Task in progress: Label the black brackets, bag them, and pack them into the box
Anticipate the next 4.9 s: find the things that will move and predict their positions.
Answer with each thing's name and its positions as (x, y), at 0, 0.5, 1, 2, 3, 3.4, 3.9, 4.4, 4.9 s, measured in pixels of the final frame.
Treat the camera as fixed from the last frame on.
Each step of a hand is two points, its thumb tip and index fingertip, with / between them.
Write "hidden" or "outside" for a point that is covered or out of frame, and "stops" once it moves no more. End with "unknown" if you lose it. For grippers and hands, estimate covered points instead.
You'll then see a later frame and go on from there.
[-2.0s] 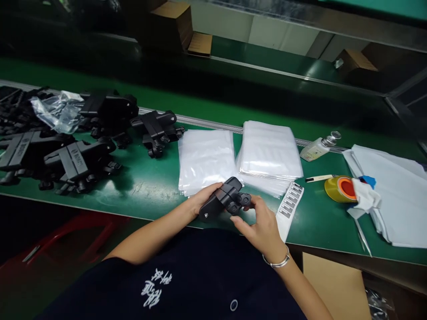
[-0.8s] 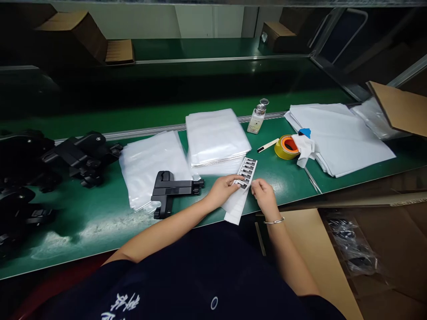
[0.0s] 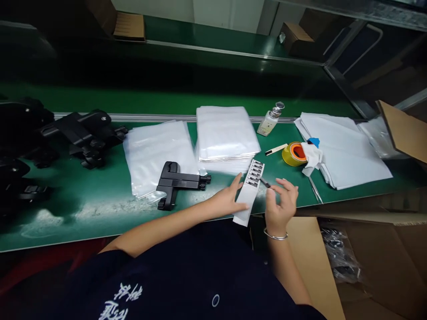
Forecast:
black plastic bracket: (178, 182) (185, 190) (186, 191) (186, 190) (189, 192) (191, 191) (195, 193) (214, 203) (201, 209)
small barcode sticker: (265, 183) (197, 188) (191, 192) (190, 192) (193, 193) hidden hidden hidden (209, 197)
clear plastic bag: hidden hidden hidden hidden (161, 156) (161, 156) (162, 156) (161, 159) (157, 165)
left hand: (248, 209)/(247, 179) (173, 183)/(182, 174) (178, 187)/(187, 178) (181, 204)/(189, 199) (162, 171)/(170, 168) (161, 187)/(166, 180) (157, 181)/(153, 182) (163, 178)/(162, 181) (169, 184)/(173, 188)
right hand: (268, 189)/(265, 189) (204, 183)/(206, 189) (197, 185)/(199, 193) (195, 186)/(198, 193) (207, 192)/(193, 189) (207, 187)/(198, 181) (209, 190)/(201, 184) (225, 199)/(220, 183) (212, 201)/(208, 187)

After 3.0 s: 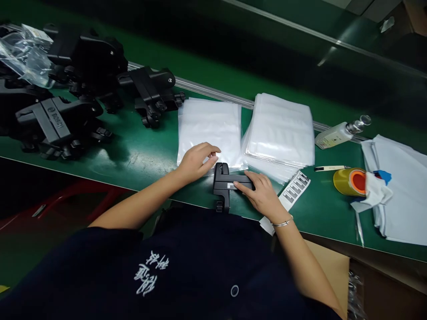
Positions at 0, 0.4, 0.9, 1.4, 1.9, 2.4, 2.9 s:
black plastic bracket: (229, 183) (235, 185) (238, 189) (252, 205) (240, 207) (241, 176) (234, 199)
small barcode sticker: (232, 186) hidden hidden hidden (252, 198) (246, 176) (239, 195)
clear plastic bag: (209, 135) (209, 135) (211, 137) (211, 140) (206, 145) (194, 155) (208, 154)
left hand: (216, 156)/(220, 154) (203, 168)/(207, 161) (201, 160)/(197, 161) (209, 160)/(206, 162) (213, 168)/(215, 173) (218, 185)/(230, 182) (225, 174)/(231, 170)
right hand: (246, 190)/(235, 182) (253, 188)/(244, 178) (255, 191)/(246, 181) (266, 206)/(261, 186) (255, 205)/(251, 187) (253, 187)/(253, 178) (252, 202)/(247, 192)

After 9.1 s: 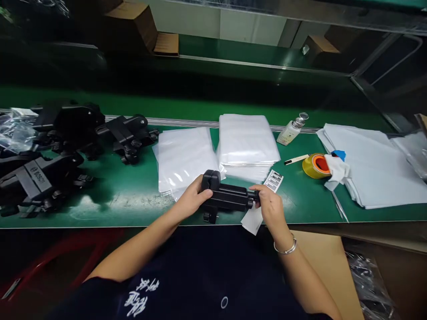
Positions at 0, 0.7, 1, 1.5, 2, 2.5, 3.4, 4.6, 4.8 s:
black plastic bracket: (225, 196) (231, 194) (226, 195) (209, 200) (208, 198) (213, 185) (202, 178) (232, 190) (228, 191)
left hand: (214, 189)/(216, 177) (215, 204)/(224, 188) (212, 204)/(217, 184) (199, 216)/(199, 187) (200, 213)/(198, 186) (189, 170)/(199, 169) (179, 168)/(187, 164) (213, 205)/(219, 170) (204, 209)/(208, 173)
right hand: (256, 188)/(248, 189) (258, 197)/(258, 185) (255, 197)/(254, 186) (239, 192)/(234, 189) (235, 185)/(230, 192) (235, 185)/(235, 181) (234, 180)/(226, 193) (250, 191)/(246, 176) (250, 200)/(248, 175)

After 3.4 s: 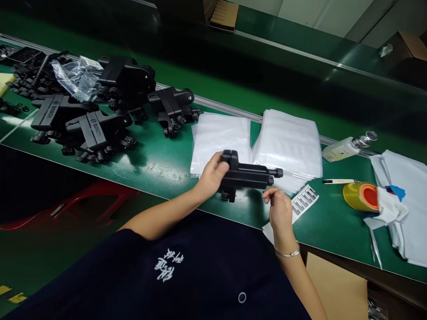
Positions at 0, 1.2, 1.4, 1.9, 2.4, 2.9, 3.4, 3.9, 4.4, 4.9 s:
black plastic bracket: (244, 176) (271, 198) (268, 199) (253, 194) (239, 192) (232, 178) (234, 180) (234, 180) (233, 181) (244, 189)
barcode label sheet: (296, 208) (296, 208) (296, 208) (296, 208) (296, 208) (296, 208) (301, 226) (301, 226) (300, 211) (300, 211)
small barcode sticker: hidden hidden hidden hidden hidden hidden (305, 215) (314, 217) (284, 208) (250, 191)
left hand: (228, 161)/(230, 157) (254, 210)/(267, 174) (244, 211)/(255, 175) (236, 173)/(243, 187) (243, 168)/(248, 181) (235, 171)/(229, 152) (303, 217)/(309, 208) (308, 220)/(312, 211) (230, 169)/(237, 163) (239, 183)/(246, 174)
right hand: (277, 189)/(260, 197) (295, 208)/(286, 187) (297, 220)/(291, 187) (279, 200)/(276, 194) (250, 212)/(260, 193) (313, 209)/(315, 205) (314, 217)/(311, 210) (319, 225)/(315, 224) (299, 211)/(293, 212) (257, 186)/(257, 193)

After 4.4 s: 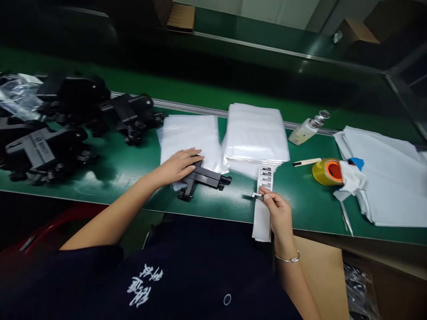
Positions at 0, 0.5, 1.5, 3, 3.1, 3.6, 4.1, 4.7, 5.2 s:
black plastic bracket: (202, 178) (213, 184) (213, 186) (215, 187) (215, 185) (220, 185) (238, 193) (243, 194) (248, 192)
small barcode sticker: (254, 196) (218, 185) (217, 185) hidden hidden (223, 187) hidden hidden hidden
clear plastic bag: hidden hidden hidden hidden hidden (190, 147) (192, 150) (191, 155) (192, 161)
left hand: (194, 166)/(204, 160) (206, 179)/(214, 169) (206, 179)/(214, 170) (218, 196)/(223, 191) (215, 194)/(222, 186) (193, 176)/(196, 166) (194, 181)/(196, 179) (187, 169)/(186, 170) (186, 158)/(184, 164)
right hand: (267, 196)/(264, 198) (224, 179)/(225, 185) (223, 180)/(223, 187) (229, 187)/(225, 174) (229, 188)/(226, 172) (237, 193)/(226, 187) (255, 198)/(248, 187) (257, 199)/(249, 189) (264, 200)/(256, 187)

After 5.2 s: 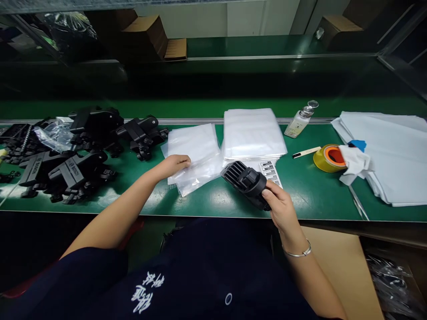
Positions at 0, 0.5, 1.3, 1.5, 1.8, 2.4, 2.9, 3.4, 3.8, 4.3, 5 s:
black plastic bracket: (247, 184) (252, 182) (255, 189) (234, 188) (212, 199) (217, 174) (219, 170) (206, 156) (200, 194) (212, 196) (370, 312)
small barcode sticker: hidden (263, 191) (263, 204) (246, 193) (219, 194) (218, 174) (225, 169) (208, 159) (210, 178) (212, 199) hidden
clear plastic bag: (195, 166) (193, 159) (192, 164) (191, 162) (188, 165) (174, 170) (187, 160) (198, 150) (209, 185) (220, 185) outside
left hand: (190, 164)/(189, 170) (206, 181)/(209, 173) (184, 172)/(186, 180) (187, 172)/(189, 176) (201, 182)/(204, 185) (200, 190)/(209, 184) (204, 185)/(214, 184) (221, 188)/(231, 188) (209, 206)/(230, 186) (213, 179)/(218, 164) (288, 265)/(349, 257)
right hand: (263, 189)/(254, 179) (266, 200)/(277, 190) (263, 208)/(279, 210) (251, 200)/(257, 187) (228, 199)/(226, 184) (225, 185)/(227, 178) (230, 178)/(235, 171) (223, 170)/(222, 159) (206, 190)/(195, 184) (252, 191)/(253, 159) outside

